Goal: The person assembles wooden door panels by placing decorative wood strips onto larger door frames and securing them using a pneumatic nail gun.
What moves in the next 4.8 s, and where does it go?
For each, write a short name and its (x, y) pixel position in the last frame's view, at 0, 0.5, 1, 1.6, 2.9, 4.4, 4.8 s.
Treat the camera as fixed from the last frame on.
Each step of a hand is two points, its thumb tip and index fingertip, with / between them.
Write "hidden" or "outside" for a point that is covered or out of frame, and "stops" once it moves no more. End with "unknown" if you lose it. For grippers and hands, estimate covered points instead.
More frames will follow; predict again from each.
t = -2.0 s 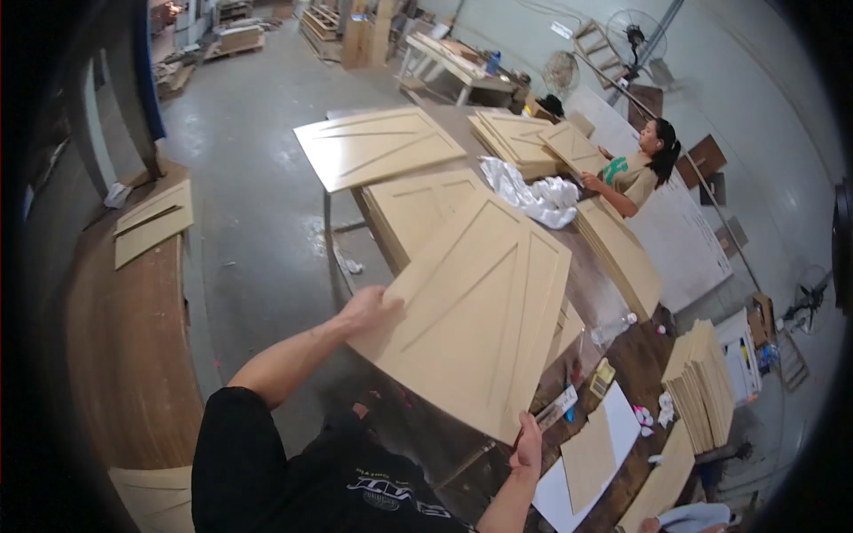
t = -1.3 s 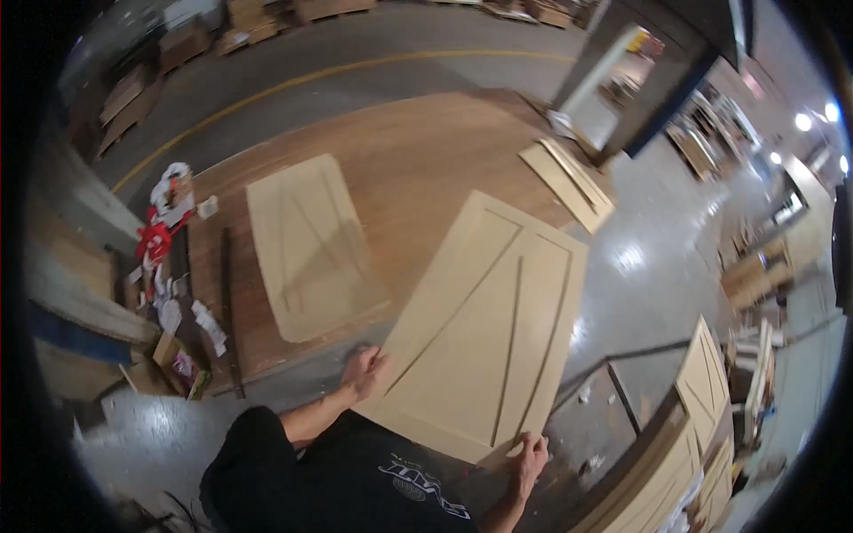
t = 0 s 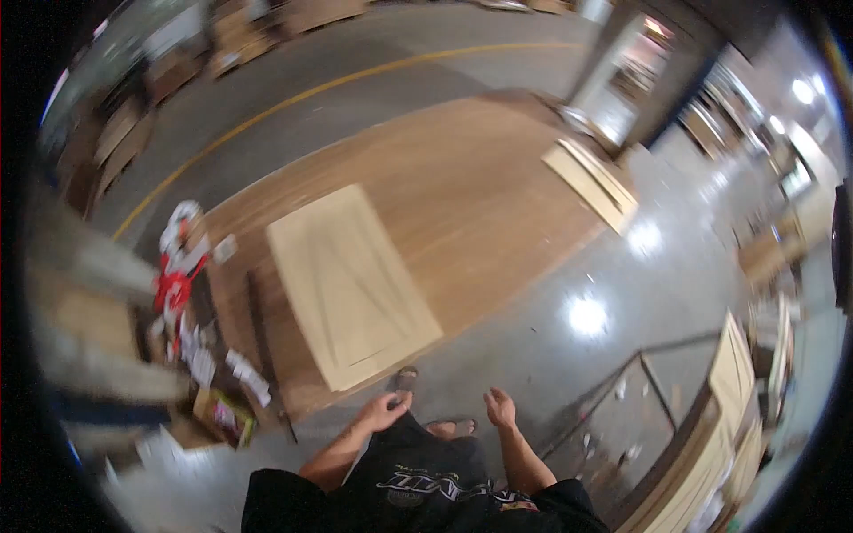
wooden door panel with diagonal strips: (693, 480) (693, 480) (693, 490) (742, 485) (661, 498) stops
left hand: (406, 406)/(395, 393) (569, 426)/(577, 415) (682, 457)/(699, 459) (775, 436)/(791, 415) (647, 515)/(652, 521) outside outside
right hand: (485, 392)/(490, 388) outside outside unknown

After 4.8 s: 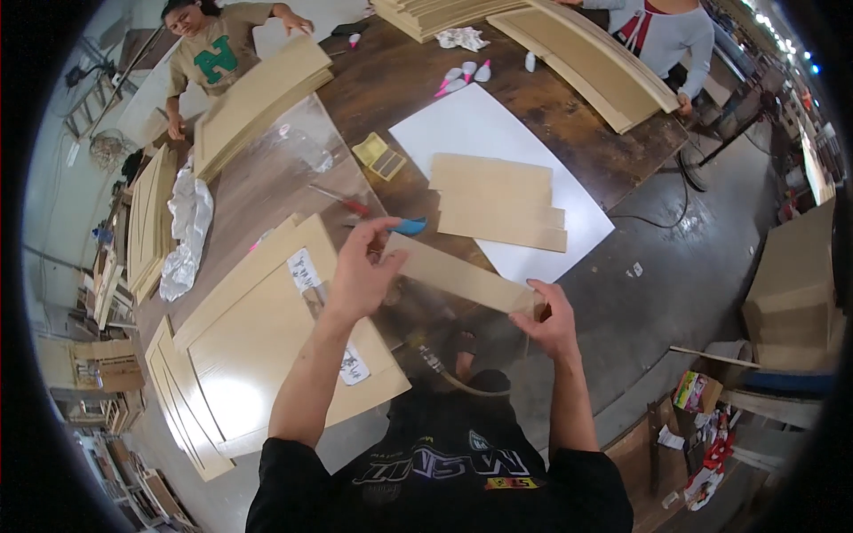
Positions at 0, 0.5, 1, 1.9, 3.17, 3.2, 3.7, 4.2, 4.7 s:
yellow pneumatic nail gun: (407, 313) (407, 313) (407, 313) (407, 313) (407, 313) (407, 313) (414, 280) (305, 267) (288, 269)
flat wood strip: (460, 276) (266, 357) (215, 404) (294, 353) (313, 338) (311, 339) (317, 322) stops
left hand: (403, 253)/(397, 222) (294, 369)/(279, 323) (242, 407)/(246, 354) (304, 339)/(285, 332) (317, 329)/(299, 303) (314, 329)/(295, 303) (323, 322)/(292, 288) stops
right hand: (520, 309)/(532, 283) (369, 381)/(368, 362) (306, 453)/(279, 425) (324, 310)/(311, 286) (374, 280)/(377, 262) (392, 274)/(398, 257) (416, 278)/(413, 245) (305, 240)/(306, 212) (279, 262)/(295, 262)

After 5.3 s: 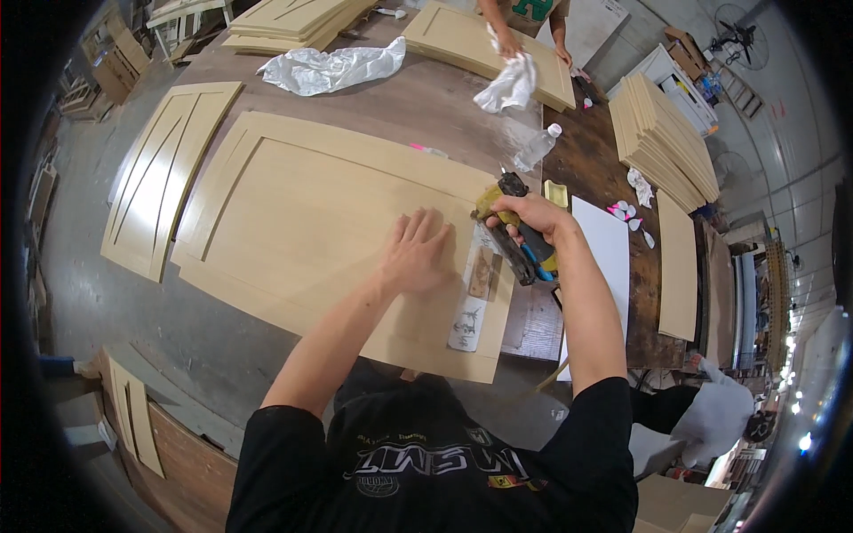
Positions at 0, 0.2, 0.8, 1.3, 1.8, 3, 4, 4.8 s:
white spacer jig with wooden handle: (477, 280) (477, 280) (477, 280) (477, 280) (477, 280) (477, 278) (532, 280) (523, 288)
yellow pneumatic nail gun: (513, 232) (513, 229) (522, 288) (486, 337) (521, 333) (533, 320) stops
flat wood strip: (445, 269) (446, 269) (445, 274) (446, 273) (447, 274) (471, 285) (471, 285) hidden
left hand: (450, 275)/(446, 219) (450, 273)/(447, 219) (436, 288)/(436, 248) (419, 346)/(431, 301) (419, 342)/(429, 297) (421, 339)/(433, 308) (368, 346)/(393, 322) (277, 316)/(274, 300)
right hand: (492, 206)/(492, 217) (491, 201)/(490, 214) (516, 285)/(505, 245) (472, 356)/(461, 311) (510, 342)/(513, 296) (474, 270)/(494, 244) (517, 316)/(535, 286) (503, 346)/(480, 338)

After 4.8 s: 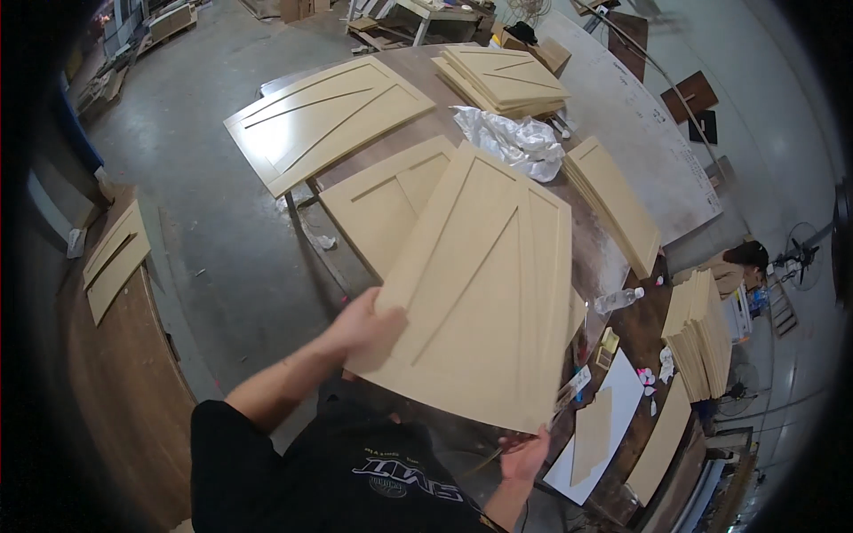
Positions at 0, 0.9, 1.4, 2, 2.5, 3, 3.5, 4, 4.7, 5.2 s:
wooden door panel with diagonal strips: (473, 286) (220, 433) outside outside outside hidden hidden hidden hidden hidden
white spacer jig with wooden handle: (573, 388) (573, 388) (573, 388) (573, 388) (573, 388) (573, 388) (563, 366) (582, 308) stops
yellow pneumatic nail gun: (573, 412) (573, 412) (573, 412) (573, 412) (573, 412) (573, 412) (568, 410) (564, 407) (633, 430) (613, 431)
left hand: (403, 309)/(394, 294) outside/(241, 523) outside outside (258, 515)/(260, 511) (389, 446)/(384, 445) (500, 386)/(501, 387) (533, 402)/(534, 400) (591, 418)/(621, 393) (572, 416)/(585, 396)
right hand: (545, 422)/(529, 410) (313, 453)/(304, 440) outside/(232, 526) (233, 531)/(227, 521) (341, 459)/(335, 451) (550, 426)/(559, 419) (563, 367)/(580, 363) (527, 394)/(561, 382) (630, 453)/(635, 428) (615, 455)/(618, 433)

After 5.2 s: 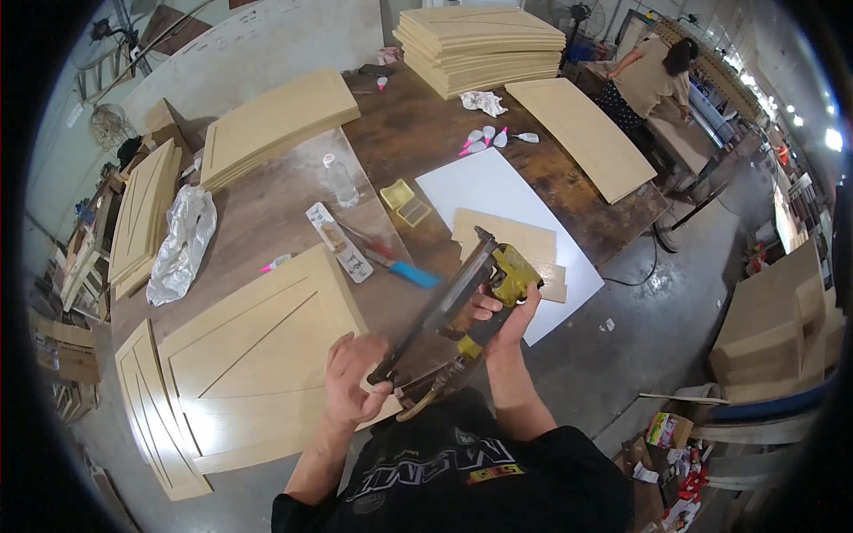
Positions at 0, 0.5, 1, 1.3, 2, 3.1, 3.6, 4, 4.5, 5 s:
wooden door panel with diagonal strips: (267, 362) (267, 362) (267, 362) (267, 362) (267, 362) (226, 287) (282, 361) (283, 369) stops
yellow pneumatic nail gun: (482, 290) (404, 316) (421, 313) stops
bunch of flat wood strips: (517, 245) (517, 245) (508, 252) (509, 255) (512, 262) (500, 276) (500, 276) (513, 265) (516, 270) (524, 281)
left hand: (403, 377)/(389, 344) (362, 363)/(350, 338) (334, 418)/(316, 399) (333, 418)/(314, 398) (337, 433)/(318, 409) (120, 353)/(126, 342) (170, 396)/(175, 398) (252, 392)/(253, 379) (477, 287)/(455, 267) (474, 285)/(469, 276)
right hand: (535, 278)/(499, 269) (404, 331)/(391, 286) (482, 280)/(488, 256) (492, 282)/(501, 259) (498, 291)/(514, 263) (335, 279)/(340, 266) (366, 305)/(368, 293) (507, 300)/(521, 282) (545, 317)/(561, 299) (560, 319)/(563, 303)

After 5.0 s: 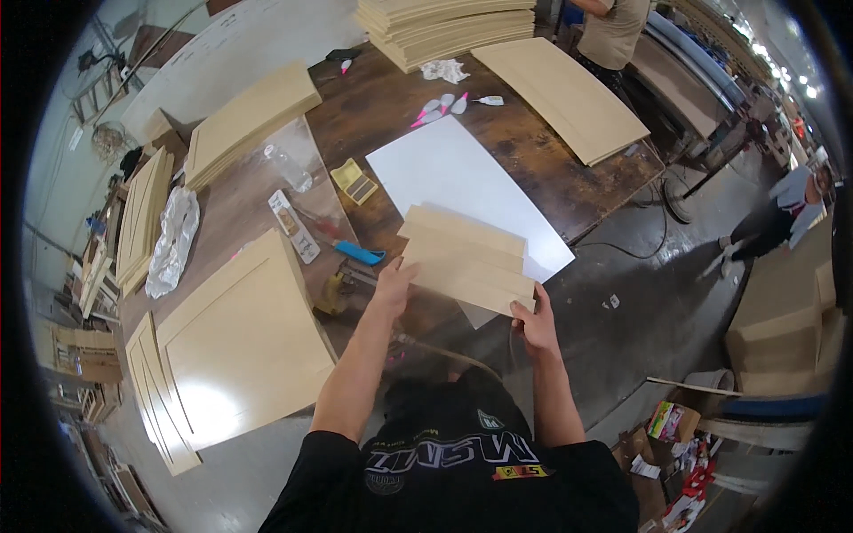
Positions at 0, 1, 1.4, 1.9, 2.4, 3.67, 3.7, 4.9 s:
white spacer jig with wooden handle: (293, 225) (293, 225) (293, 225) (293, 225) (293, 225) (293, 225) (293, 225) (282, 326)
flat wood strip: (467, 289) (396, 295) (376, 314) (336, 315) (329, 319) (266, 369) stops
flat wood strip: hidden (495, 246) (520, 225) (402, 256) (374, 300) (504, 219) stops
blue-handled utility knife: (356, 252) (356, 252) (356, 252) (356, 252) hidden (340, 248) (339, 247) (318, 278)
left hand: (418, 261)/(416, 252) (404, 294)/(411, 279) (379, 315)/(393, 295) (366, 321)/(346, 291) (370, 325)/(357, 299) (252, 360)/(264, 351) (253, 360)/(265, 350) (246, 367)/(272, 349)
right hand: (514, 299)/(525, 281) (523, 285)/(526, 274) (549, 251)/(544, 244) (444, 327)/(438, 309) (422, 378)/(414, 355) (358, 267)/(358, 255) (357, 263)/(358, 252) (285, 333)/(280, 305)

